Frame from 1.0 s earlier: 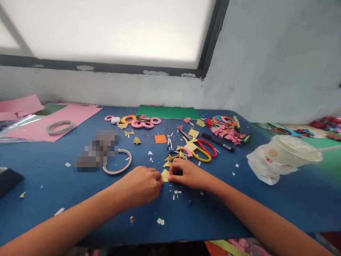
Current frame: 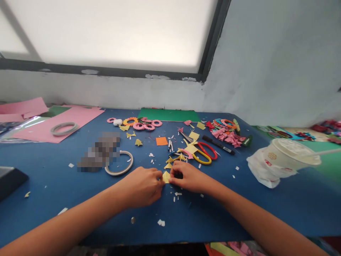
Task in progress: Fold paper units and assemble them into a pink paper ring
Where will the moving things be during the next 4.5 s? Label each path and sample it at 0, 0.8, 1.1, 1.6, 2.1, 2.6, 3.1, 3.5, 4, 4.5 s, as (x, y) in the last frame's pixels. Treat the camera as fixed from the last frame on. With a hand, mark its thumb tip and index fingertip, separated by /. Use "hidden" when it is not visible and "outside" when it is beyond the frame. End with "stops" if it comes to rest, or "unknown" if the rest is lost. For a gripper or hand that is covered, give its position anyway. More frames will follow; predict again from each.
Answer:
left hand: (159, 188)/(160, 189) (155, 190)/(154, 193) (160, 186)/(162, 187) (160, 182)/(160, 187) (162, 180)/(159, 182) (164, 177)/(160, 180) (163, 178)/(164, 177) (160, 181)/(162, 187) (158, 186)/(160, 188) (160, 188)/(163, 188)
right hand: (171, 180)/(173, 181) (173, 183)/(171, 180) (176, 184)/(173, 184) (170, 184)/(172, 183) (170, 180)/(176, 181) (169, 178)/(176, 181) (169, 176)/(175, 179) (170, 177)/(175, 179) (167, 178)/(174, 178) (167, 179)/(174, 179)

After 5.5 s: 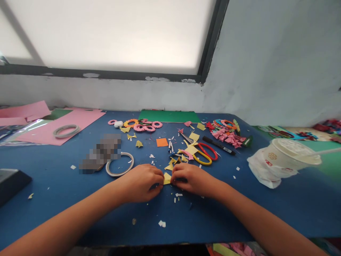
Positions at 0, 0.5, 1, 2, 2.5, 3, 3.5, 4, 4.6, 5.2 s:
left hand: (161, 186)/(165, 188) (168, 180)/(166, 177) (166, 178)/(162, 174) (164, 175)/(165, 177) (160, 183)/(162, 186) (160, 184)/(163, 183) (160, 182)/(166, 186) (161, 185)/(160, 188) (159, 181)/(163, 184) (154, 189)/(158, 191)
right hand: (174, 183)/(171, 186) (171, 180)/(171, 181) (171, 172)/(172, 174) (171, 174)/(167, 175) (172, 185)/(170, 186) (175, 184)/(171, 184) (171, 185)/(170, 184) (175, 186)/(175, 185) (172, 181)/(169, 183) (182, 186)/(174, 184)

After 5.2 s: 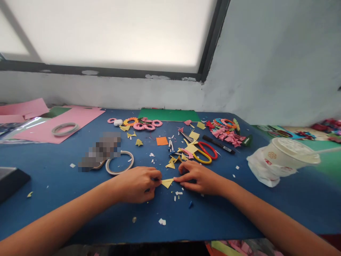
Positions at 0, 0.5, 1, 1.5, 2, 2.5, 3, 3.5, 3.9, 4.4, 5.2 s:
small folded yellow paper unit: (167, 183) (168, 182) (171, 181) (171, 164) (169, 163) (169, 162) (169, 162) (170, 164) (170, 164) (170, 168) (172, 208)
left hand: (154, 187)/(158, 190) (166, 183)/(164, 183) (170, 177)/(170, 181) (169, 163)/(164, 165) (166, 161)/(167, 159) (166, 160)/(167, 158) (166, 161)/(168, 158) (168, 164)/(170, 163) (171, 170)/(171, 168) (173, 173)/(170, 177) (175, 211)/(176, 200)
right hand: (182, 185)/(173, 182) (171, 179)/(173, 180) (172, 172)/(169, 173) (172, 165)/(171, 174) (176, 162)/(176, 169) (174, 170)/(173, 166) (175, 167)/(173, 164) (180, 157)/(173, 157) (173, 167)/(174, 171) (172, 171)/(173, 173) (170, 208)/(177, 192)

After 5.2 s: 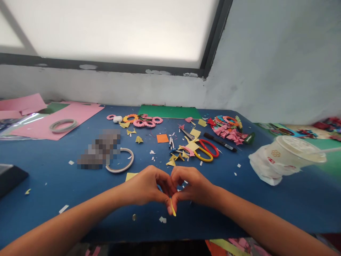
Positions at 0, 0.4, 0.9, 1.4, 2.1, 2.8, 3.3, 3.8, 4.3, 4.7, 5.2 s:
small folded yellow paper unit: (173, 208) (171, 169) (171, 170) (171, 171) (171, 167) (172, 165) (180, 154) hidden hidden hidden hidden
stack of yellow paper squares: (131, 177) hidden hidden hidden hidden hidden (133, 184) (135, 183) (165, 176) (164, 172) (162, 161)
left hand: (175, 210)/(177, 199) (172, 171)/(168, 170) (175, 174)/(176, 173) (173, 177)/(174, 175) (174, 172)/(175, 165) (173, 171)/(174, 168) (150, 177)/(151, 162) (140, 180)/(137, 177) (162, 170)/(166, 167) (161, 167)/(163, 165) (161, 153)/(158, 156)
right hand: (171, 208)/(178, 190) (174, 175)/(174, 178) (173, 176)/(172, 180) (170, 173)/(169, 173) (174, 166)/(174, 166) (173, 168)/(171, 163) (182, 155)/(181, 156) (181, 162)/(175, 164) (168, 168)/(167, 170) (167, 169)/(166, 163) (171, 163)/(168, 153)

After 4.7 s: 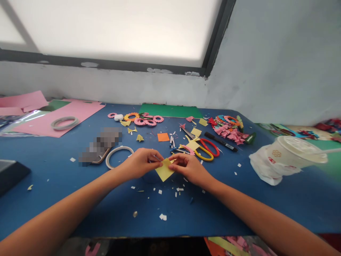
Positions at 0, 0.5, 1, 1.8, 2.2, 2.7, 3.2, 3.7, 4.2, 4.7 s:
stack of yellow paper squares: (165, 170) (163, 159) (164, 148) (157, 139) (137, 126) (140, 131) (136, 131) (135, 131) (137, 134) (133, 139)
scissors with red and yellow handles: (199, 144) (199, 144) (199, 143) (199, 135) (194, 159) (192, 170) (198, 168) (196, 175) (196, 173) (189, 176)
left hand: (162, 165)/(164, 163) (162, 151)/(159, 154) (158, 146)/(156, 146) (148, 143)/(147, 143) (129, 137)/(128, 137) (135, 144)/(132, 144) (132, 145)/(128, 145) (131, 142)/(127, 143) (132, 145)/(128, 147) (131, 138)/(117, 137)
right hand: (168, 167)/(167, 162) (172, 161)/(169, 151) (198, 150)/(204, 149) (194, 144)/(191, 140) (221, 148)/(200, 181) (216, 155)/(198, 198) (227, 150)/(207, 197) (224, 154)/(206, 206) (222, 152)/(206, 205) (219, 159)/(195, 209)

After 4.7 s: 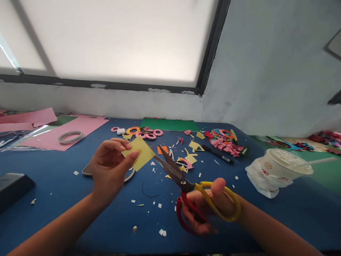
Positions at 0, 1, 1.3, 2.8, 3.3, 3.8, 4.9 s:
stack of yellow paper squares: (139, 153) (148, 159) (148, 152) (156, 159) (157, 158) (157, 158) (153, 170)
scissors with red and yellow handles: (186, 187) (179, 187) (182, 184) (182, 184) (181, 182) hidden (198, 150)
left hand: (136, 152)/(126, 152) (153, 157)/(156, 154) (155, 156)/(157, 156) (160, 164)/(159, 169) (160, 162)/(162, 165) (160, 164)/(162, 160) (152, 172)/(152, 167)
right hand: (213, 171)/(194, 221) (187, 193)/(180, 215) (209, 188)/(184, 206) (209, 187)/(181, 208) (198, 188)/(181, 205) unknown

